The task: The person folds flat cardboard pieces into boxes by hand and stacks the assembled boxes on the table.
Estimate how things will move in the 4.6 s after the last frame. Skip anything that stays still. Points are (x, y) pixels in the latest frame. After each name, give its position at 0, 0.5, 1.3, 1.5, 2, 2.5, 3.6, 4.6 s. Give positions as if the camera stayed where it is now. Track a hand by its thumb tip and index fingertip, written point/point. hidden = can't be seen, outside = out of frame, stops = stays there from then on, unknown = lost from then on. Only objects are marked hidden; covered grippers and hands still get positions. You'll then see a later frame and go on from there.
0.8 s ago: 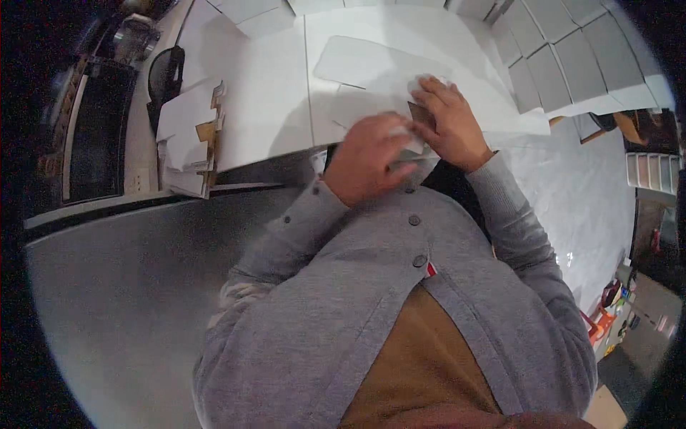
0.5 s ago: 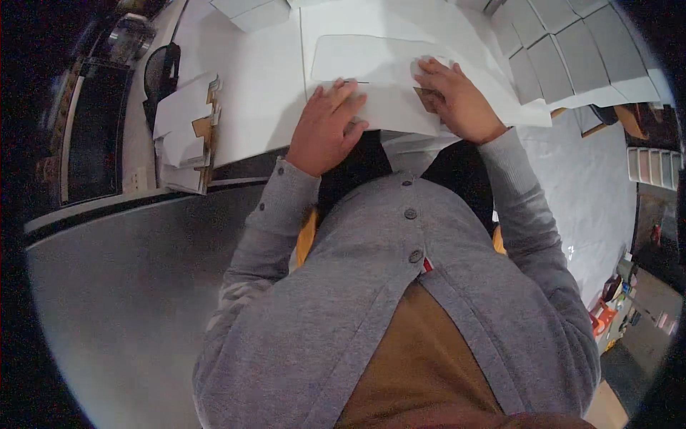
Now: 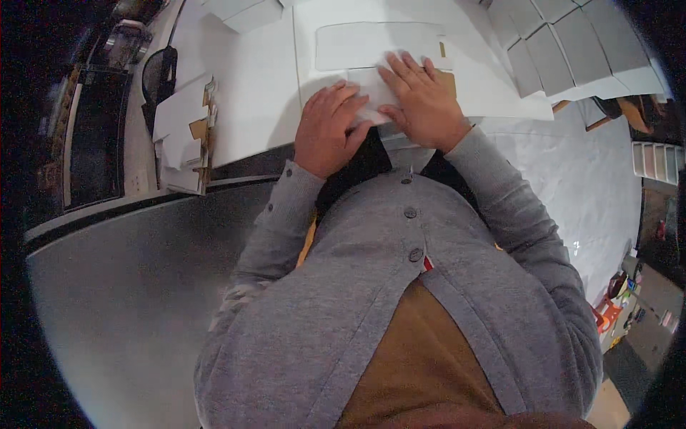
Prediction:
left hand: (365, 121)/(363, 98) (327, 225)/(328, 212) (336, 250)/(323, 227) (342, 242)/(328, 215) (331, 212)/(318, 198) (373, 184)/(355, 160) (370, 184)/(356, 191) (332, 210)/(319, 200)

